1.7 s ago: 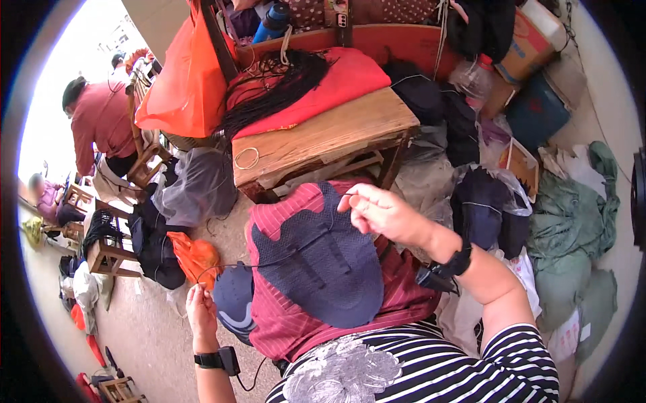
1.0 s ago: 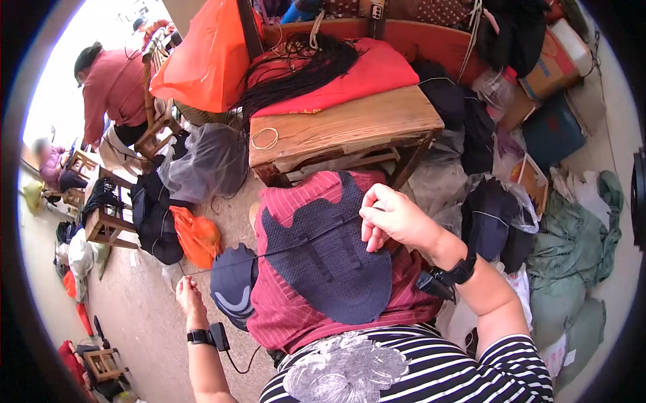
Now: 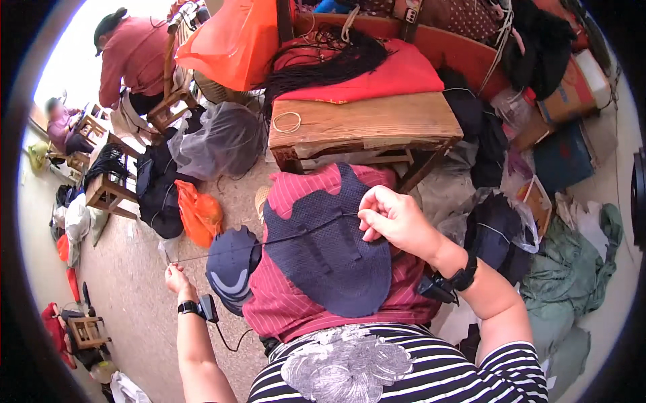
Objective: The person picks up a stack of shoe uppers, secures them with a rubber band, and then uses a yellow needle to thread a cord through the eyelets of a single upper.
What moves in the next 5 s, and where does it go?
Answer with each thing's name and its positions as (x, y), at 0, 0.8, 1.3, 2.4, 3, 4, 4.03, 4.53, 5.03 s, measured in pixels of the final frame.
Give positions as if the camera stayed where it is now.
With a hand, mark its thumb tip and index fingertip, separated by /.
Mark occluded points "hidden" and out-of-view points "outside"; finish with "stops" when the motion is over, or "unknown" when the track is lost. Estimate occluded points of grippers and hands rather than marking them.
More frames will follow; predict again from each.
navy knit shoe upper: (331, 243) (336, 245) (334, 244) (340, 244) (361, 243) (367, 240) (368, 239) (365, 239) (370, 246)
yellow needle: (168, 258) hidden hidden (290, 260) (351, 229) (368, 228) (371, 227) (379, 231) (409, 247)
black cord: (266, 243) (314, 229) (311, 234) (324, 227) (290, 228) (294, 229) (296, 228) (301, 228) (312, 227)
left hand: (171, 260)/(176, 260) (296, 241)/(290, 232) (279, 257)/(270, 255) (285, 249)/(306, 234) (331, 238)/(331, 237) (362, 253)/(361, 235) (364, 259)/(365, 236) (348, 278)/(374, 259) (351, 283)/(376, 265)
right hand: (363, 211)/(363, 215) (365, 211)/(365, 213) (355, 217)/(351, 213) (380, 202)/(387, 185) (403, 217)/(407, 209) (386, 229)/(388, 219) (387, 229)/(389, 219) (393, 236)/(404, 238) (413, 252)/(424, 260)

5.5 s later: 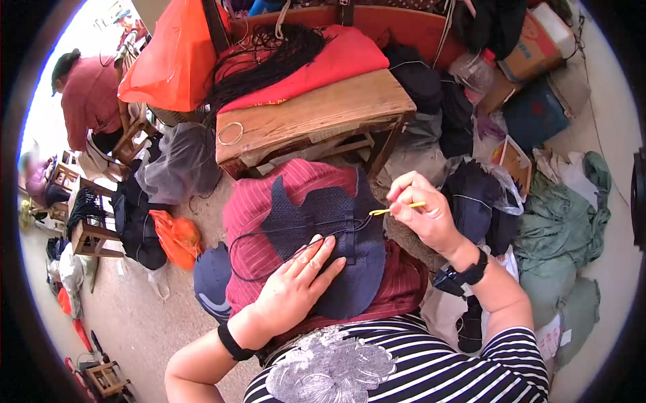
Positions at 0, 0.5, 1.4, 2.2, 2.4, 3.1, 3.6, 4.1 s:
yellow needle: (398, 209) (401, 238) (427, 170) (336, 231) (336, 238) (331, 243) (329, 246) (317, 253)
black cord: (278, 231) (280, 229) (358, 223) (334, 221) (328, 223) (327, 220) (330, 223) (333, 252)
left hand: (318, 286)/(340, 261) (314, 285)/(340, 260) (318, 282)/(336, 250) (312, 295)/(327, 262) (312, 295)/(328, 263) (312, 293)/(330, 263) (307, 267)/(314, 247) (298, 265)/(299, 257)
right hand: (392, 213)/(399, 218) (383, 197)/(379, 205) (416, 185)/(405, 185) (360, 235)/(349, 224) (354, 241)/(351, 235) (330, 248)/(323, 240) (339, 251)/(344, 243) (331, 262)/(339, 247)

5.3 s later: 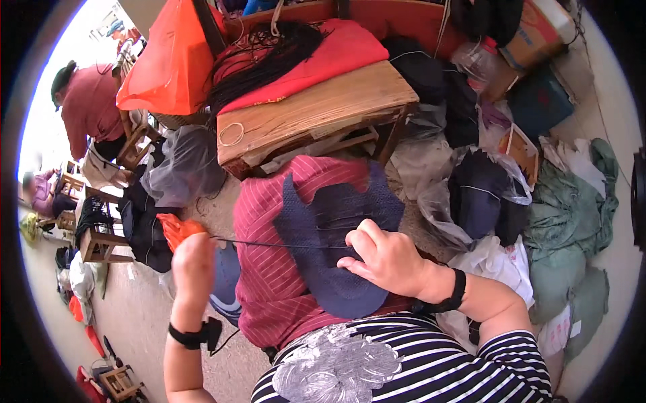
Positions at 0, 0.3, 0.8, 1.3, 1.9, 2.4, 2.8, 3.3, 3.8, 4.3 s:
yellow needle: (195, 255) (176, 254) (201, 287) (332, 265) (324, 258) (336, 258) (360, 252) (373, 250) (380, 259) (400, 252)
black cord: (283, 245) (276, 251) (280, 253) (332, 239) (325, 240) (325, 241) (259, 266) (260, 264) (262, 268) (265, 261)
left hand: (214, 244)/(210, 244) (175, 255)/(173, 257) (205, 255)/(207, 251) (313, 262)/(316, 253) (303, 266)/(298, 264) (317, 266)/(311, 263) (346, 264)/(336, 255) (345, 273)/(336, 251) (337, 297)/(351, 277) (343, 293)/(354, 274)
right hand: (348, 264)/(357, 243) (363, 262)/(364, 238) (386, 229)/(393, 213) (370, 239)/(374, 230) (365, 241)/(374, 230) (378, 239)/(391, 212) (364, 263)/(370, 241) (388, 251)/(394, 244) (382, 267)/(399, 257) (390, 261)/(379, 249)

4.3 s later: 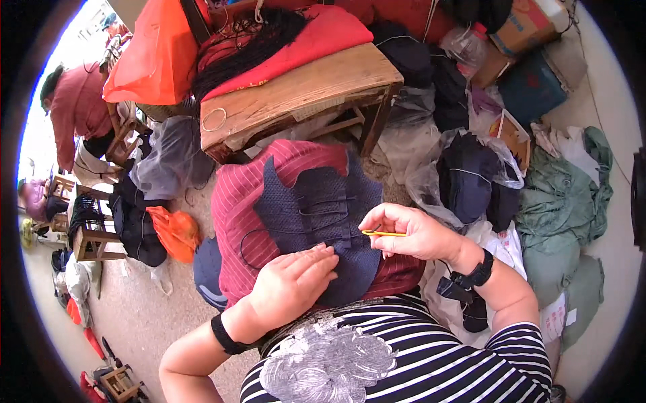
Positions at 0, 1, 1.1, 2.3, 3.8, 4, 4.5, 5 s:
navy knit shoe upper: (325, 228) (323, 223) (323, 223) (319, 230) (331, 223) (317, 216) (314, 213) (315, 209)
yellow needle: (385, 234) (360, 239) (360, 239) (360, 218) (399, 169) (380, 135) (312, 162) (358, 120)
black cord: (245, 246) (244, 246) (244, 247) (283, 233) (334, 212) (321, 188) (318, 210) (348, 208)
left hand: (327, 278)/(337, 257) (341, 245)/(341, 234) (343, 245)/(343, 235) (323, 291)/(331, 274) (290, 203)/(276, 164) (274, 201)/(264, 176) (318, 240)/(285, 182) (306, 281)/(305, 246)
right hand: (374, 243)/(363, 231) (365, 246)/(335, 215) (365, 246)/(336, 214) (351, 232)/(348, 227) (378, 176)/(376, 175) (353, 145)/(355, 143) (308, 172)/(303, 162) (361, 144)/(362, 142)

